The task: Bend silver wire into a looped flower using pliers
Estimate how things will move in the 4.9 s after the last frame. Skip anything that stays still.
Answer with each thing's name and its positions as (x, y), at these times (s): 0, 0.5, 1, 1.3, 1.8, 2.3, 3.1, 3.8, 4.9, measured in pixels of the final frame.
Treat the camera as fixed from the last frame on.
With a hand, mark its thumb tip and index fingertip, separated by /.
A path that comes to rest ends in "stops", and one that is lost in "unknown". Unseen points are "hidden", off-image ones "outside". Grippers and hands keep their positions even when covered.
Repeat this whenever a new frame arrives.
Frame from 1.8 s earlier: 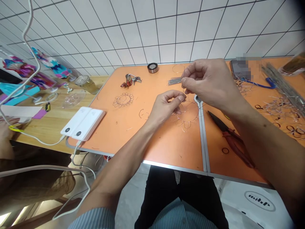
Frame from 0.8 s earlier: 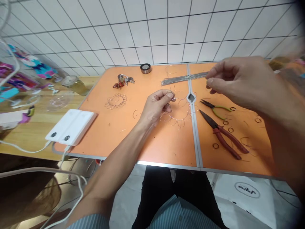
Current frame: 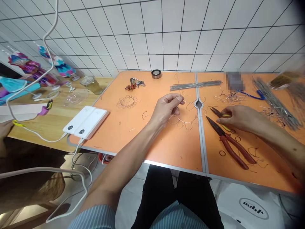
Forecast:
yellow-handled pliers: (222, 117) (234, 100) (206, 98) (201, 98) stops
right hand: (219, 117)/(224, 117) (223, 105)/(226, 109) (213, 96)/(223, 103) (203, 97)/(216, 102) (200, 101)/(213, 103) (201, 102)/(212, 100) (202, 101)/(213, 101) (200, 101)/(213, 100) (197, 100)/(212, 103)

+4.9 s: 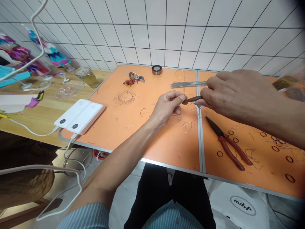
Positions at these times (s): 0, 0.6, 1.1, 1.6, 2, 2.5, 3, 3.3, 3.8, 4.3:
silver wire looped flower: (185, 114) (186, 113) (187, 115) (190, 118) (190, 117) (188, 116) stops
yellow-handled pliers: (202, 97) (201, 97) (213, 85) (196, 81) (198, 80) (203, 81) (209, 98) (206, 97) stops
left hand: (186, 95)/(185, 99) (186, 95)/(185, 98) (189, 97)/(186, 100) (194, 101)/(188, 103) (195, 99)/(188, 102) (194, 96)/(185, 100) stops
right hand: (198, 99)/(214, 103) (199, 99)/(214, 102) (204, 90)/(204, 90) (185, 87)/(188, 96) (188, 88)/(190, 94) (190, 83)/(198, 94) (195, 101)/(221, 108) (200, 104)/(222, 104) (198, 103)/(224, 100) (199, 105)/(226, 102)

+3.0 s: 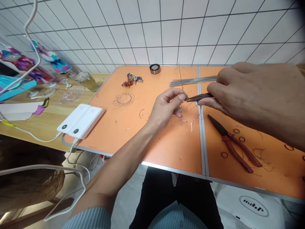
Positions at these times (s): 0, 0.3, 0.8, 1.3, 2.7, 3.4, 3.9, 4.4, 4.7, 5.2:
silver wire looped flower: (186, 114) (186, 114) (186, 114) (186, 114) (183, 111) (187, 116) (187, 113) (192, 110) (192, 107) (191, 102)
left hand: (189, 94)/(184, 97) (189, 94)/(184, 97) (190, 93)/(184, 98) (190, 93)/(184, 98) (185, 92)/(181, 96) (191, 98)/(186, 102) (187, 103)/(184, 90) (192, 99)/(188, 104) (193, 97)/(189, 104) (187, 95)/(185, 100)
right hand: (193, 100)/(221, 106) (199, 102)/(223, 102) (197, 102)/(225, 97) (198, 104)/(227, 99) unknown

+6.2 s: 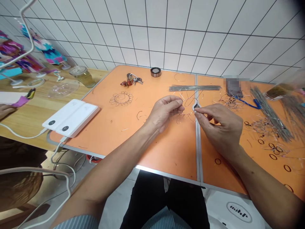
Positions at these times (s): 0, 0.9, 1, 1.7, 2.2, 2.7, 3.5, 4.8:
silver wire looped flower: (186, 107) (184, 109) (186, 110) (188, 114) (188, 114) (189, 118) (188, 112) (190, 125)
left hand: (185, 99)/(181, 103) (183, 101)/(180, 102) (185, 103)/(181, 104) (191, 109)/(187, 109) (191, 109)/(187, 108) (193, 112)/(189, 110) (186, 106)/(183, 106) (188, 113)/(186, 112)
right hand: (198, 112)/(192, 113) (198, 112)/(194, 116) (200, 110)/(196, 112) (196, 115)/(196, 121) (203, 106)/(199, 109) (196, 110)/(195, 111) (188, 120)/(189, 123) (204, 100)/(202, 106)

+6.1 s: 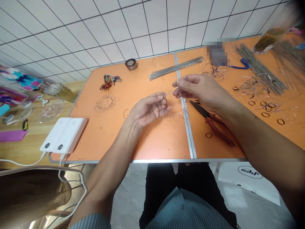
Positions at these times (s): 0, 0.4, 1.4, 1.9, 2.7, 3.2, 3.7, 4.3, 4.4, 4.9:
silver wire looped flower: (173, 107) (172, 106) (172, 106) (169, 105) (165, 96) stops
left hand: (164, 97)/(161, 96) (164, 97)/(162, 96) (166, 98)/(166, 95) (166, 96)/(165, 94) (161, 85)/(161, 91) (161, 85)/(160, 91) (162, 89)/(159, 95) stops
right hand: (172, 78)/(175, 89) (171, 77)/(175, 87) (172, 83)/(175, 85) (182, 80)/(177, 80) (175, 108)/(175, 111) (176, 107)/(176, 112) (177, 107)/(178, 112) (179, 104)/(179, 110) (179, 104)/(179, 110) (181, 100)/(181, 105)

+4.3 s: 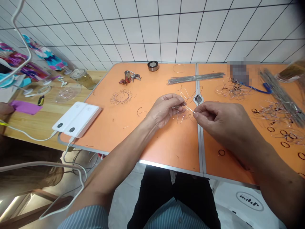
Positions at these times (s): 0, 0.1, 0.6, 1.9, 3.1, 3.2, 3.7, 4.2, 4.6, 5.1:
silver wire looped flower: (187, 105) (187, 105) (187, 104) (187, 108) (187, 106) (186, 105) (184, 102) (185, 89) (215, 57) (214, 41)
left hand: (185, 98)/(181, 102) (185, 98)/(181, 102) (186, 99)/(182, 102) (188, 99)/(181, 105) (189, 100)/(179, 105) (188, 98)/(178, 103) (180, 94)/(176, 99) (184, 75)/(177, 84) (211, 38)/(196, 56) (209, 16)/(198, 40)
right hand: (199, 115)/(199, 121) (200, 115)/(199, 121) (202, 111)/(201, 117) (196, 113)/(193, 116) (197, 111)/(195, 116) (198, 111)/(195, 115) (205, 97)/(200, 99) (251, 27)/(241, 43) (267, 14)/(254, 20) (262, 14)/(246, 26)

